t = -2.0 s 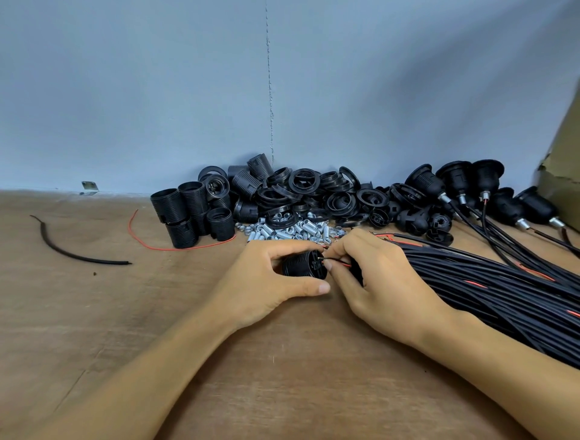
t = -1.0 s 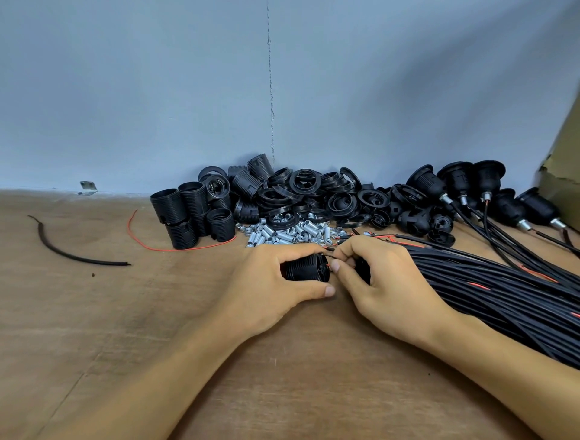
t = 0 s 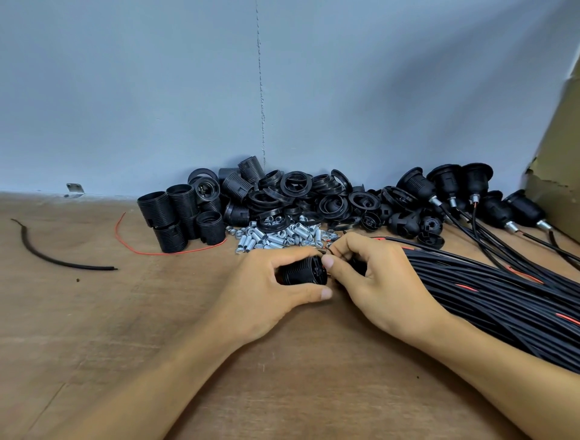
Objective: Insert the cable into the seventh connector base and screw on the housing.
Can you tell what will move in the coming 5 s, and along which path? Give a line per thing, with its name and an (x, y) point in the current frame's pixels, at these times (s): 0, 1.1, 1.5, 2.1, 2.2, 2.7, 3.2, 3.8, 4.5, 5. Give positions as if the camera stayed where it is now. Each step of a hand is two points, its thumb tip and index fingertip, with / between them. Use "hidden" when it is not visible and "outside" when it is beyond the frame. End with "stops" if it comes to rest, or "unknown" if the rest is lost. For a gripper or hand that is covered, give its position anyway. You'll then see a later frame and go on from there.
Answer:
black threaded socket body: (302, 271) (304, 271) (301, 268) (300, 266) (298, 264) (293, 263) (298, 266) (296, 273) (293, 268) (293, 267)
black socket cap with metal stem: (357, 265) (356, 271) (359, 269) (357, 266) (351, 269) (345, 293) (347, 285) (350, 276) stops
black cable with red wire: (337, 257) (337, 258) (337, 257) (337, 257) (325, 266) (348, 264) (350, 265) (349, 270) (352, 267) (351, 265)
left hand: (330, 291)/(331, 256) (332, 291)/(334, 262) (327, 288)/(331, 261) (321, 287)/(323, 255) (318, 286)/(318, 252) (312, 288)/(314, 248) (315, 295)/(314, 252) (322, 298)/(323, 253) (321, 290)/(317, 253) (322, 287)/(315, 255)
right hand: (324, 257)/(328, 269) (327, 260)/(331, 273) (326, 257)/(328, 268) (326, 254)/(321, 263) (328, 251)/(317, 254) (316, 266)/(317, 274) (318, 281)/(323, 288) (318, 281)/(323, 287) (322, 274)/(322, 279) (322, 271)/(320, 273)

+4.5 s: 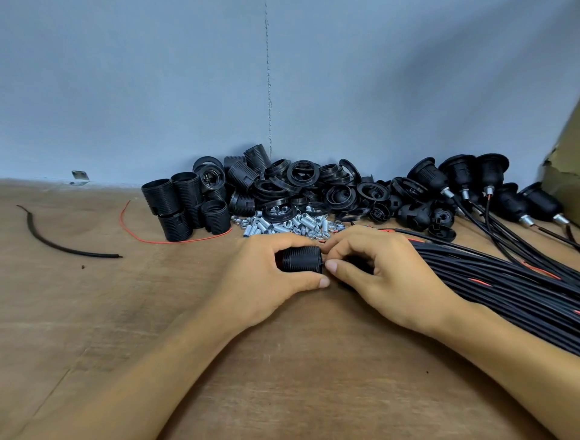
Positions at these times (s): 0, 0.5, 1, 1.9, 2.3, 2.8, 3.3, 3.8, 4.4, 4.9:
black threaded socket body: (299, 259) (299, 258) (302, 259) (289, 240) (292, 235) (298, 240) (298, 244) (296, 245) (291, 251) (295, 253)
black socket cap with metal stem: (359, 264) (360, 265) (355, 265) (345, 259) (340, 242) (329, 247) (331, 248) (328, 249) (321, 254) (323, 256)
black cable with red wire: (361, 259) (360, 257) (329, 252) (449, 316) (444, 314) (453, 323) (458, 320) (470, 334) (357, 270) (355, 272)
left hand: (328, 282)/(324, 244) (329, 278)/(322, 246) (329, 278)/(328, 250) (318, 252)/(294, 230) (290, 222)/(300, 216) (298, 228)/(296, 227) (299, 234)/(304, 232) (302, 253)/(300, 233) (333, 263)/(309, 239) (334, 260)/(312, 244)
right hand: (329, 265)/(329, 271) (330, 263)/(327, 264) (330, 265)/(332, 269) (331, 287)/(324, 236) (329, 261)/(333, 226) (324, 264)/(323, 240) (327, 265)/(326, 242) (324, 270)/(325, 245) (317, 276)/(312, 250) (319, 276)/(316, 256)

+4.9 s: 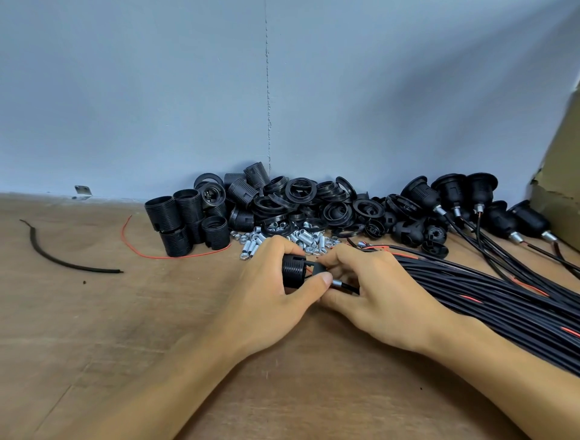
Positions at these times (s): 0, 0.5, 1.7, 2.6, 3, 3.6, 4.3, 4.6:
black threaded socket body: (293, 270) (299, 275) (301, 257) (316, 276) (314, 279) (315, 275) (308, 250) (308, 251)
black socket cap with metal stem: (320, 273) (317, 276) (323, 245) (339, 277) (336, 272) (336, 270) (331, 255) (330, 259)
black cable with red wire: (351, 289) (347, 292) (359, 246) (384, 288) (399, 296) (359, 274) (352, 265) (358, 268)
black shade ring: hidden hidden hidden hidden (298, 226) (293, 256) (289, 245) (291, 244)
left hand: (330, 277)/(309, 261) (337, 277)/(311, 260) (321, 265)/(308, 244) (326, 295)/(324, 262) (295, 237)/(293, 216) (293, 254)/(311, 248) (291, 256)/(310, 226) (292, 254)/(304, 224)
right hand: (316, 292)/(313, 273) (315, 296)/(311, 274) (328, 258)/(316, 235) (323, 220)/(317, 217) (316, 225)/(310, 232) (319, 289)/(311, 255) (318, 272)/(317, 227) (317, 277)/(322, 245)

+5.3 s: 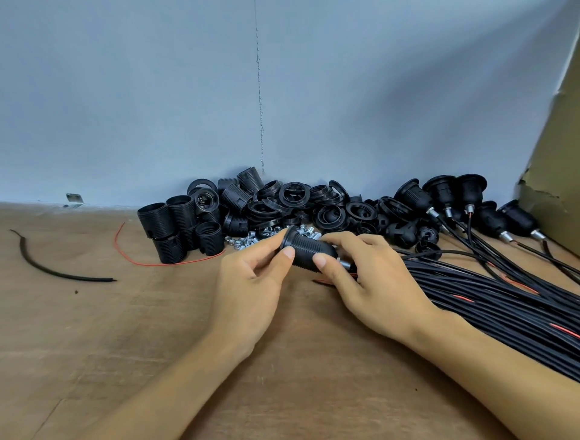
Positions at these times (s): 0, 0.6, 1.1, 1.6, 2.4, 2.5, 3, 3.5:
black threaded socket body: (307, 251) (300, 252) (304, 252) (315, 248) (315, 254) (316, 247) (346, 200) hidden
black socket cap with metal stem: (329, 258) (322, 261) (326, 257) (337, 251) (335, 255) (336, 248) (365, 204) hidden
black cable with red wire: (354, 269) (355, 268) (356, 267) (366, 260) (363, 263) (365, 257) (480, 259) (553, 285)
black shade ring: (289, 243) (286, 243) (287, 248) (300, 244) (300, 252) (303, 246) (338, 199) hidden
left hand: (289, 249)/(303, 226) (285, 248)/(291, 226) (287, 238)/(288, 230) (302, 276)/(276, 232) (305, 272)/(288, 255) (299, 287)/(289, 258) (297, 281)/(298, 266) (295, 282)/(299, 271)
right hand: (321, 256)/(316, 238) (306, 264)/(310, 240) (322, 252)/(314, 256) (336, 242)/(323, 246) (329, 248)/(321, 247) (327, 246)/(321, 241) (364, 212)/(376, 187) (442, 202)/(470, 195)

